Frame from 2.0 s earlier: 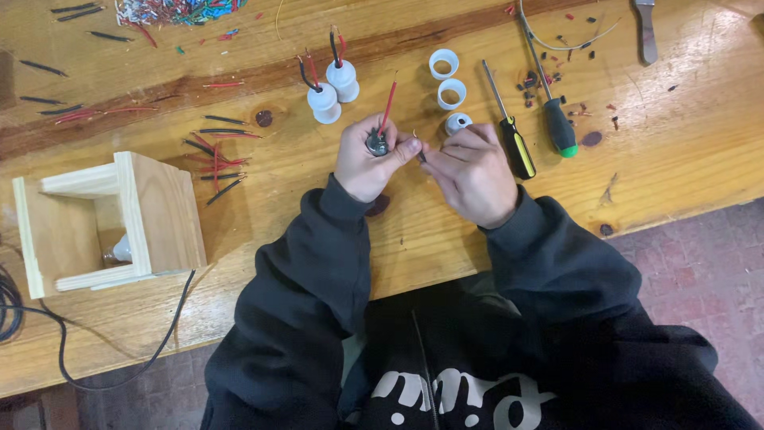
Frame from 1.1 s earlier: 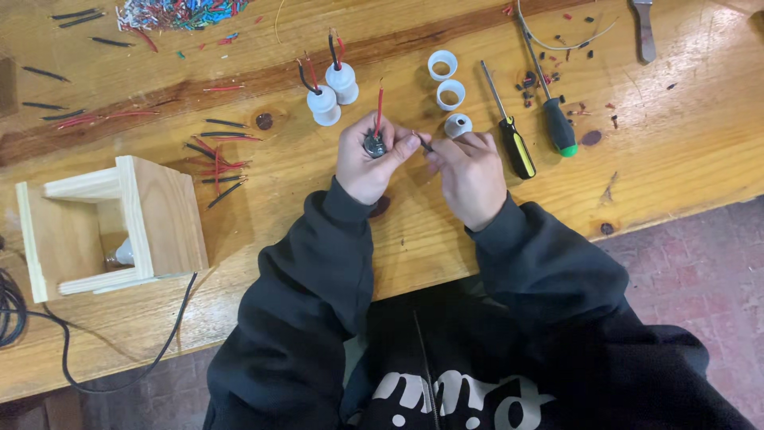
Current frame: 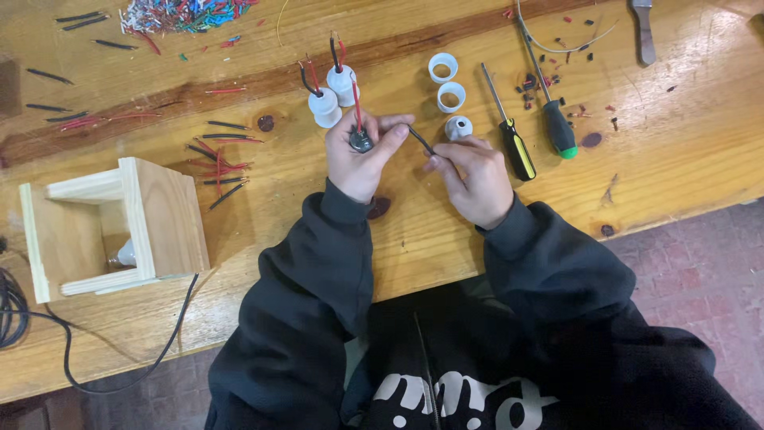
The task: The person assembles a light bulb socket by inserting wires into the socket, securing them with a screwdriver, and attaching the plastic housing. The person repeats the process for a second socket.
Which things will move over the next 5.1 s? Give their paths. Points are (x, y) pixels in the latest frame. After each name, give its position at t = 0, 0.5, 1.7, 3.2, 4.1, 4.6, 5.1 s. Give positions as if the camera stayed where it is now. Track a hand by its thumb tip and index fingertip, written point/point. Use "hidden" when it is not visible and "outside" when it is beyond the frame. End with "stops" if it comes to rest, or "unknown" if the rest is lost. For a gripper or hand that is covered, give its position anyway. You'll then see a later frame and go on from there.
metal socket core: (359, 140) (361, 136) (358, 138) (379, 124) (405, 137) (405, 125) (383, 112)
short black wire: (421, 141) (423, 142) (420, 141) (481, 68) (471, 81) stops
short red wire: (357, 104) (360, 97) (355, 106) (372, 85) (389, 133) (396, 122) hidden
yellow and black screwdriver: (507, 124) (507, 124) (507, 124) (507, 124) (507, 124) (514, 112) (488, 104)
left hand: (407, 125)/(379, 141) (410, 126)/(382, 137) (408, 124)/(377, 142) (391, 126)/(381, 119) (430, 141)/(396, 134) (427, 138)/(394, 123) (407, 122)/(383, 100)
right hand: (431, 154)/(428, 155) (433, 158)/(428, 163) (430, 161)/(424, 167) (491, 95)/(488, 88) (508, 119)/(525, 107) (504, 136)/(521, 118) (498, 126)/(478, 114)

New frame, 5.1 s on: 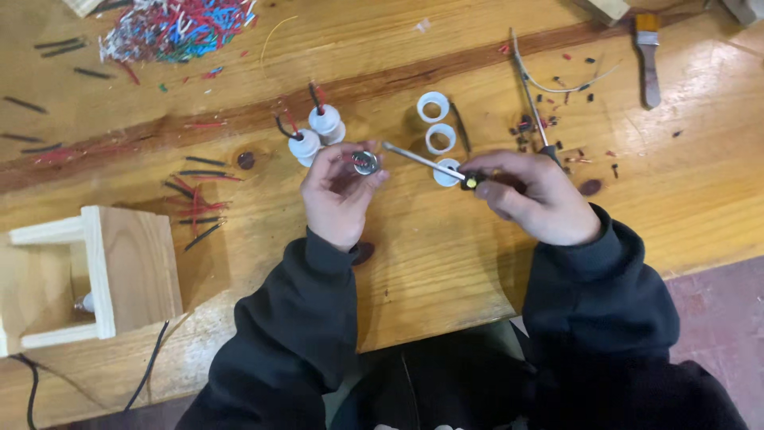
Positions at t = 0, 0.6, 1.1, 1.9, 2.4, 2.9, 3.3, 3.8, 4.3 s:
metal socket core: (365, 161) (362, 161) (360, 162) (357, 164) (359, 161) (354, 164) stops
short red wire: hidden hidden hidden hidden (384, 142) (372, 160) (367, 143) hidden hidden
yellow and black screwdriver: (468, 180) (450, 194) (442, 202) (434, 197) (447, 200) (439, 200) (435, 191) stops
left hand: (391, 172)/(366, 149) (385, 169)/(363, 140) (376, 169)/(361, 142) (368, 170)/(355, 145) (371, 172)/(366, 137) (346, 166)/(368, 156) stops
right hand: (485, 185)/(464, 172) (471, 197)/(448, 192) (459, 201)/(430, 196) (450, 197)/(432, 192) (462, 198)/(436, 198) (448, 204)/(432, 193) (440, 199)/(430, 185) (450, 199)/(440, 188) (454, 190)/(447, 203)

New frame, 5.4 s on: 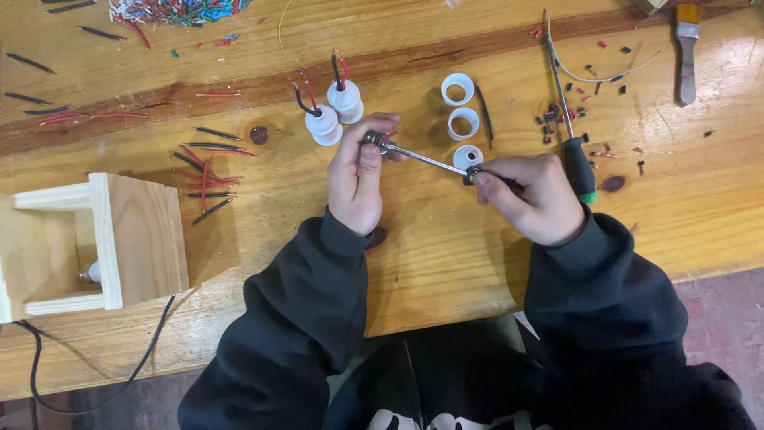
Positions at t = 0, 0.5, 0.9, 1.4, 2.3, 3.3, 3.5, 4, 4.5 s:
metal socket core: (375, 141) (373, 140) (378, 140) (376, 140) (378, 140) (373, 138) (371, 135) (389, 143) (415, 164)
short red wire: hidden hidden hidden hidden (390, 132) (380, 126) (378, 125) (382, 105) (418, 130)
yellow and black screwdriver: (472, 176) (470, 175) (475, 175) (474, 176) (474, 173) (472, 172) (473, 169) (556, 113) (534, 140)
left hand: (367, 143)/(390, 127) (367, 144)/(387, 126) (370, 145)/(391, 122) (371, 144)/(391, 120) (370, 144)/(390, 123) (365, 140)/(384, 119) (365, 139)/(383, 117) (388, 150)/(389, 127) (435, 179)/(419, 143)
right hand: (484, 175)/(472, 192) (482, 174)/(470, 193) (477, 175)/(471, 186) (472, 178)/(467, 174) (467, 180)/(474, 174) (475, 178)/(469, 176) (468, 180)/(469, 159) (548, 124)/(556, 105) (528, 149)/(537, 135)

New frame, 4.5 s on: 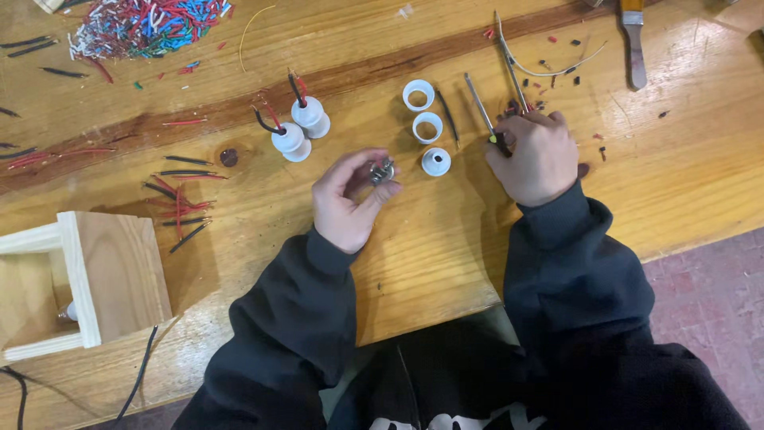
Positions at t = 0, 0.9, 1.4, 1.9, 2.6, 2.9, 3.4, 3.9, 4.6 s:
metal socket core: (382, 172) (413, 193) (412, 195) (399, 189) (402, 188) hidden hidden hidden (403, 187)
short red wire: (379, 139) (445, 176) (465, 157) (480, 149) (473, 153) (458, 165) (448, 179) (445, 180) (472, 109)
left hand: (402, 184)/(383, 152) (425, 205)/(422, 180) (423, 203)/(421, 182) (418, 203)/(409, 177) (420, 201)/(401, 180) (424, 205)/(419, 183) (404, 191)/(411, 189) (404, 190)/(412, 187) (409, 192)/(397, 173)
right hand: (493, 146)/(500, 132) (434, 178)/(435, 180) (461, 162)/(456, 174) (477, 151)/(472, 157) (465, 160)/(461, 161) (450, 173)/(447, 174) (439, 182)/(433, 182) (434, 189)/(424, 184) (468, 132)/(478, 121)

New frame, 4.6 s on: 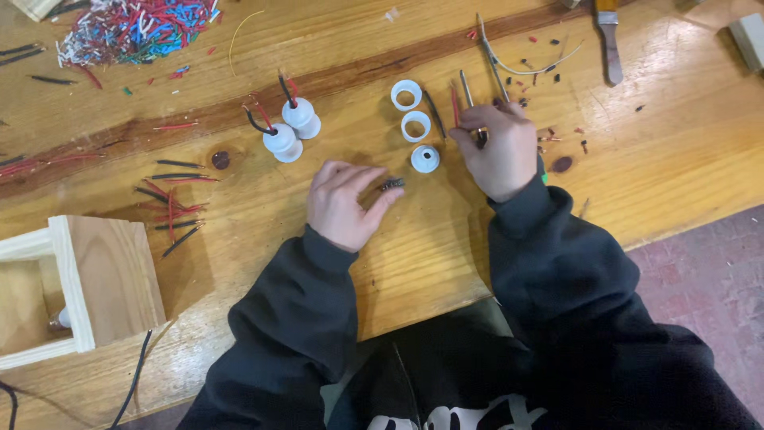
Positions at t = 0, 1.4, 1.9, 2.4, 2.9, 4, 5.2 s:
metal socket core: (392, 184) (417, 182) (436, 181) (434, 181) (431, 184) (431, 184) hidden
white bulb socket with red and black wires: (298, 113) (298, 113) (298, 113) (298, 113) (298, 113) (306, 126) (415, 203)
white plastic socket ring: (307, 127) (307, 127) (307, 127) (307, 127) (307, 127) (313, 142) (384, 209)
left hand: (398, 189)/(386, 171) (400, 192)/(394, 171) (396, 193)/(386, 180) (403, 195)/(386, 186) (357, 191)/(329, 201) (311, 192)/(290, 171) (376, 223)/(383, 203)
right hand: (453, 130)/(462, 118) (428, 181)/(428, 176) (445, 179)/(447, 172) (440, 177)/(447, 169) (361, 240)/(365, 239) (297, 146)/(305, 111) (384, 202)/(404, 212)

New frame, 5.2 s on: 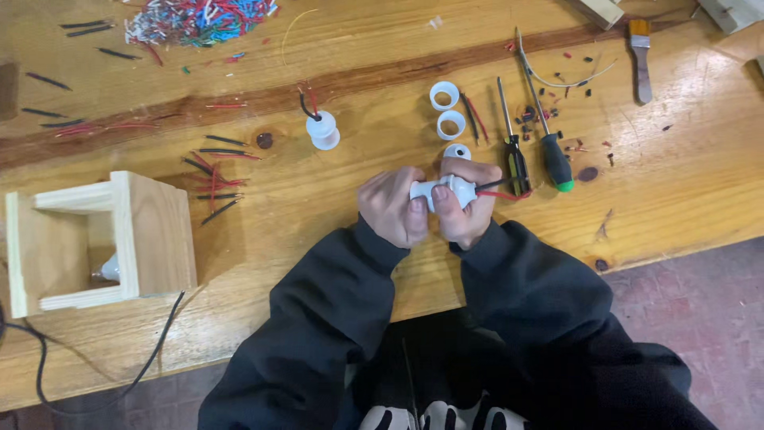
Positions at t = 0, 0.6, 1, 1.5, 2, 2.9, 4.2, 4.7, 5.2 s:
white bulb socket with red and black wires: (454, 191) (469, 186) (471, 177) (460, 182) (460, 178) (479, 163) (482, 161) (446, 158) (450, 160)
white plastic socket ring: (421, 196) (441, 195) (445, 188) (432, 192) (430, 185) (391, 152) (383, 102) (389, 100) (389, 100)
left hand: (418, 203)/(423, 189) (448, 230)/(429, 164) (465, 225)/(428, 156) (436, 204)/(420, 154) (438, 197)/(427, 160) (408, 155)/(383, 124) (405, 128)/(380, 80) (459, 176)/(449, 129) (461, 173)/(447, 134)
right hand: (427, 185)/(441, 199) (457, 181)/(444, 189) (471, 161)/(449, 181) (451, 169)/(442, 183) (452, 166)/(441, 177) (486, 146)/(466, 170) (489, 142)/(469, 164) (452, 140)/(430, 154) (451, 155)/(454, 161)

